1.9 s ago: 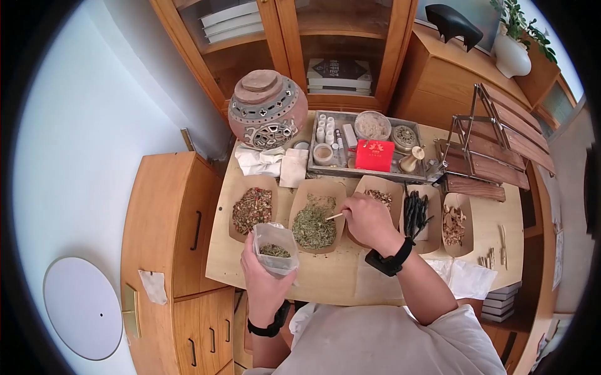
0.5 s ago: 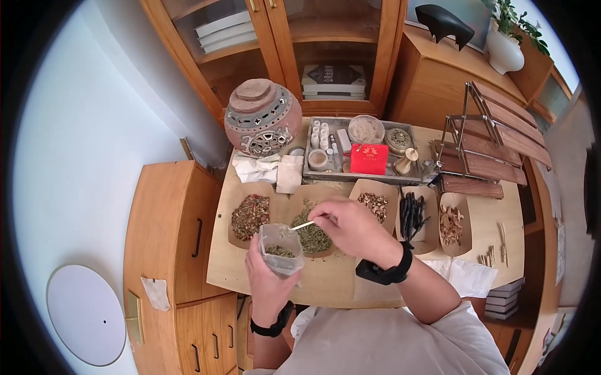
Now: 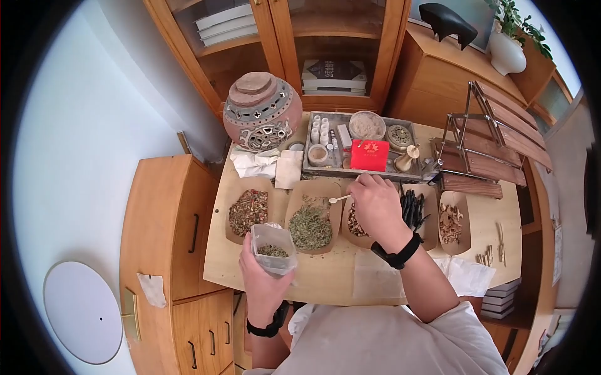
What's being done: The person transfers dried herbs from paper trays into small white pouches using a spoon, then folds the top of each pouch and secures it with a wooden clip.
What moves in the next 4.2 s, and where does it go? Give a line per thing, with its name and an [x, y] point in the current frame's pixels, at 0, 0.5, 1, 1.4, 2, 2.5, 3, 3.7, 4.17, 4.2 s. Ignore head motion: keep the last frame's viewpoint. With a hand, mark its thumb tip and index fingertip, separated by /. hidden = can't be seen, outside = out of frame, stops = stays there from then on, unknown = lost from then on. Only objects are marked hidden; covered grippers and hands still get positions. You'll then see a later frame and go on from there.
translucent white herb pouch: [274, 249] [273, 250] [273, 250] [274, 250] [272, 249] [272, 250] [273, 250] [275, 248] [271, 266] [273, 270]
small white spoon: [341, 198] [323, 222] [323, 221] [323, 215] [324, 197] [320, 218] [319, 220] [288, 232] [298, 253] [300, 263]
left hand: [291, 270]/[248, 234] [291, 269]/[248, 234] [292, 269]/[248, 235] [293, 268]/[249, 235] [292, 267]/[247, 235] [291, 268]/[246, 235] [291, 268]/[246, 236] [294, 266]/[249, 234] [295, 285]/[244, 251] [298, 287]/[247, 254]
right hand: [355, 196]/[351, 192] [335, 217]/[332, 218] [335, 216]/[332, 216] [338, 212]/[334, 212] [342, 198]/[337, 194] [332, 213]/[330, 213] [330, 216]/[328, 216] [312, 229]/[305, 222] [327, 248]/[326, 243] [328, 256]/[328, 252]

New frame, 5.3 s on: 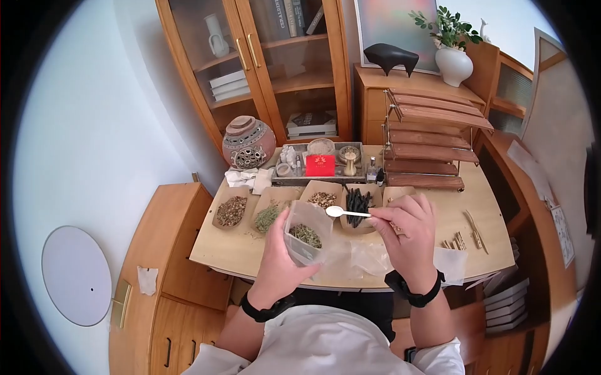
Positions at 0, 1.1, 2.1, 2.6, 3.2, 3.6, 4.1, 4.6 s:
translucent white herb pouch: [307, 233] [229, 229] [234, 234] stops
small white spoon: [350, 213] [284, 189] [274, 207] [272, 199] [259, 195] [284, 198] [274, 210] [274, 207]
left hand: [319, 263]/[286, 210] [243, 244]/[212, 219] [246, 251]/[215, 223] [249, 245]/[220, 217] [251, 246]/[222, 216] [246, 247]/[216, 222] [245, 248]/[216, 223] [250, 246]/[220, 220]
right hand: [371, 219]/[376, 211] [304, 184]/[302, 183] [285, 200]/[281, 202] [283, 194]/[281, 193] [275, 189]/[277, 189] [298, 189]/[298, 190] [286, 204]/[284, 205] [285, 204]/[283, 203]

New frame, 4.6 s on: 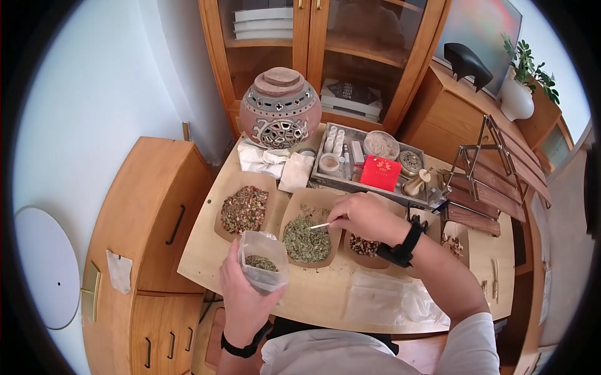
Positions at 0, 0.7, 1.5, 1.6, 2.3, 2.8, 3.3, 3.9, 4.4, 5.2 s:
translucent white herb pouch: [263, 262] [274, 260] [261, 263] [262, 263] [267, 262] [275, 261] [271, 264] [277, 268] stops
small white spoon: [318, 226] [282, 248] [327, 225] [325, 227] [322, 224] [288, 244] [331, 206] [312, 227] [319, 223] [330, 201]
left hand: [283, 286]/[237, 241] [291, 285]/[245, 238] [279, 286]/[234, 244] [280, 286]/[235, 244] [284, 285]/[239, 242] [291, 285]/[247, 240] [291, 288]/[244, 245] [295, 291]/[250, 248] stops
right hand: [336, 226]/[333, 222] [318, 245]/[319, 243] [346, 216]/[344, 220] [341, 221]/[340, 223] [339, 223]/[336, 219] [322, 245]/[320, 241] [354, 202]/[353, 203] [326, 224]/[325, 222] [333, 224]/[332, 220] [354, 195]/[354, 197]

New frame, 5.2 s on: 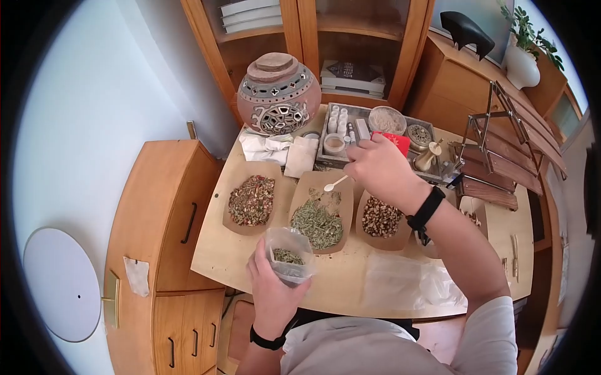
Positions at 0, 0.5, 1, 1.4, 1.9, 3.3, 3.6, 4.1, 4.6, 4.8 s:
small white spoon: [336, 183] [318, 202] [320, 207] [312, 222] [309, 210] [329, 230] [334, 214] [328, 217] [342, 191] [351, 187]
right hand: [361, 174]/[361, 176] [336, 191]/[335, 194] [334, 204]/[332, 201] [335, 215]/[335, 214] [334, 203]/[335, 203] [344, 218]/[341, 218] [353, 202]/[351, 205] [345, 206]/[344, 207] [357, 183]/[356, 182] [363, 180]/[363, 180]

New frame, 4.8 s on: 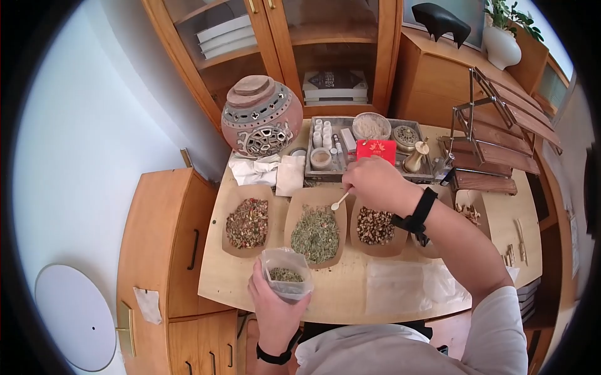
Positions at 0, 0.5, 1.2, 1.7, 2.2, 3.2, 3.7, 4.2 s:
small white spoon: [341, 200] [320, 224] [298, 241] [331, 195] [318, 222] [287, 258] [332, 208] [319, 224]
right hand: [352, 191]/[352, 190] [331, 217]/[329, 215] [319, 234]/[316, 229] [345, 191]/[344, 189] [329, 215]/[326, 213] [315, 247]/[309, 245] [346, 198]/[346, 197] [330, 219]/[328, 217]

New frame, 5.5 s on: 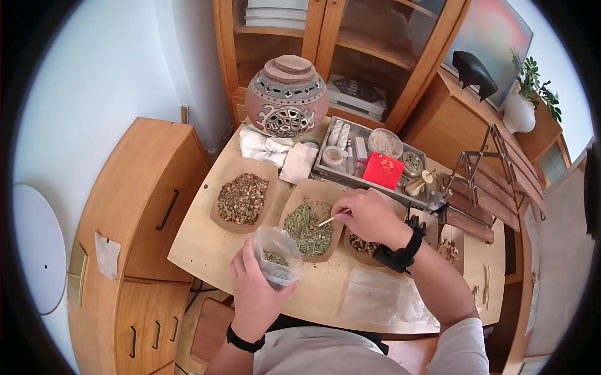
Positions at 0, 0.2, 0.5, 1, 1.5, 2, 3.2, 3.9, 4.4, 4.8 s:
translucent white herb pouch: [278, 257] [277, 257] [277, 257] [277, 257] [276, 258] [277, 257] [277, 258] hidden hidden [253, 244]
small white spoon: [326, 221] [321, 225] [315, 226] [292, 247] [331, 198] [311, 222] [339, 201] [317, 225] [294, 242] [331, 221]
right hand: [340, 214]/[339, 212] [333, 220]/[332, 217] [330, 221]/[329, 219] [316, 236]/[312, 233] [348, 194]/[346, 193] [324, 219]/[322, 216] [356, 199]/[352, 198] [329, 222]/[329, 221] [315, 239]/[313, 233] [359, 222]/[358, 218]

